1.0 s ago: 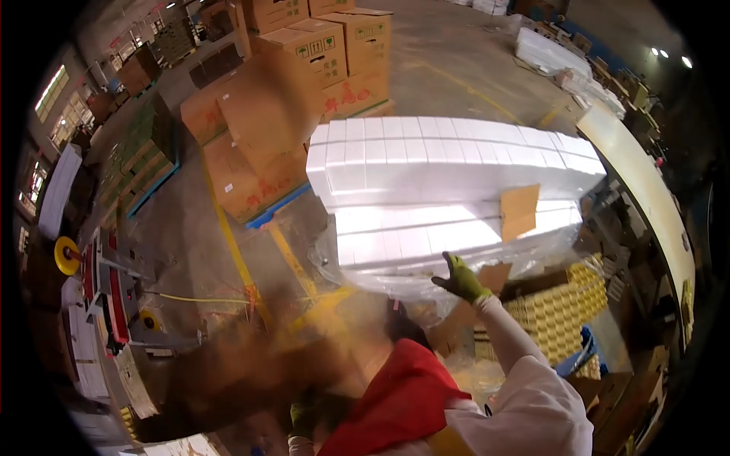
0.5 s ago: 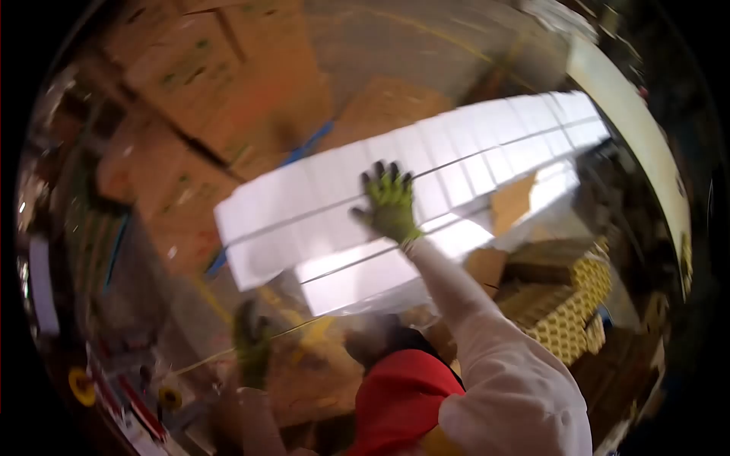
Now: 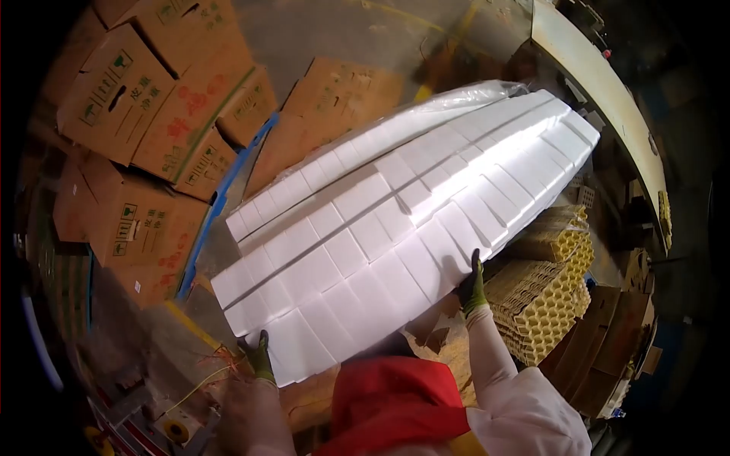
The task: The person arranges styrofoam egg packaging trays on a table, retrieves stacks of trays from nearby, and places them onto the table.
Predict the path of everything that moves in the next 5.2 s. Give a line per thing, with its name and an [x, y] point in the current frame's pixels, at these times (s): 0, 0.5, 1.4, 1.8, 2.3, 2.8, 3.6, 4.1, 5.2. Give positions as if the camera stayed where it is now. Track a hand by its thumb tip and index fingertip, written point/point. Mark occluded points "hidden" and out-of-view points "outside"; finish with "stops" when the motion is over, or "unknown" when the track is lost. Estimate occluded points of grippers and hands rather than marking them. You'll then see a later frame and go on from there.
long row of stacked white foam trays: [422, 262] [407, 254] [409, 258] [413, 270] [436, 266] [436, 266] hidden hidden hidden
white foam egg tray: hidden hidden [424, 251] [434, 255] [428, 264] [459, 311] outside outside outside
white foam egg tray: hidden hidden [455, 229] [459, 238] [454, 250] [497, 214] outside outside outside
left hand: [260, 330]/[238, 334] [239, 310]/[221, 306] [351, 324]/[326, 302] [396, 302]/[366, 276] [438, 282]/[423, 264] [468, 357]/[425, 308] outside outside outside
right hand: [478, 251]/[470, 252] [442, 257]/[446, 253] [434, 266]/[439, 261] [447, 277]/[452, 267] [447, 271]/[461, 264] [522, 252]/[537, 232] outside outside outside

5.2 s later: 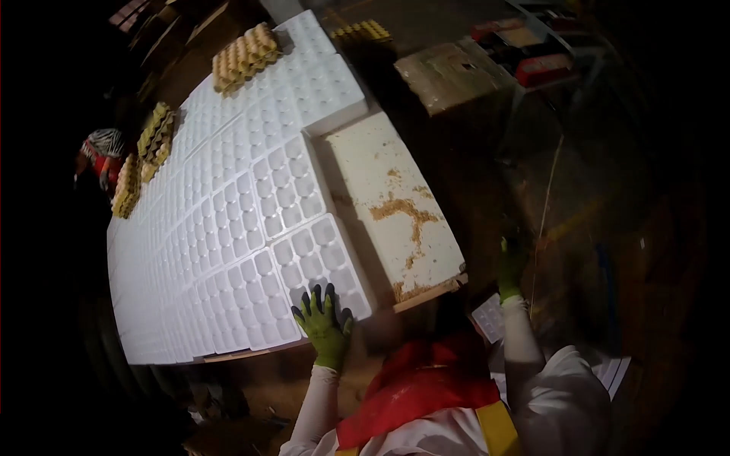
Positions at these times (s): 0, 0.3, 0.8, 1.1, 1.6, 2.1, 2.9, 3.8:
white foam egg tray: [321, 271] [327, 285] [292, 238] hidden hidden hidden [324, 272] [324, 272]
white foam egg tray: hidden hidden [522, 417] [522, 417] [522, 417] [516, 413] [549, 354] [344, 152]
white foam egg tray: hidden [501, 378] [501, 378] [501, 378] [501, 378] [501, 378] [501, 346] [408, 264]
left hand: [346, 314]/[329, 287] [343, 305]/[327, 281] [298, 268]/[302, 251] [470, 351]/[462, 328] [487, 371]/[494, 362] [474, 368]/[478, 355] [474, 379]/[462, 344] [461, 311]/[457, 302]
right hand: [499, 219]/[508, 206] [550, 449]/[557, 448] [441, 443]/[442, 444] [471, 422]/[474, 422] [506, 393]/[512, 383] [488, 410]/[506, 403] [532, 385]/[536, 380] [383, 163]/[393, 176]

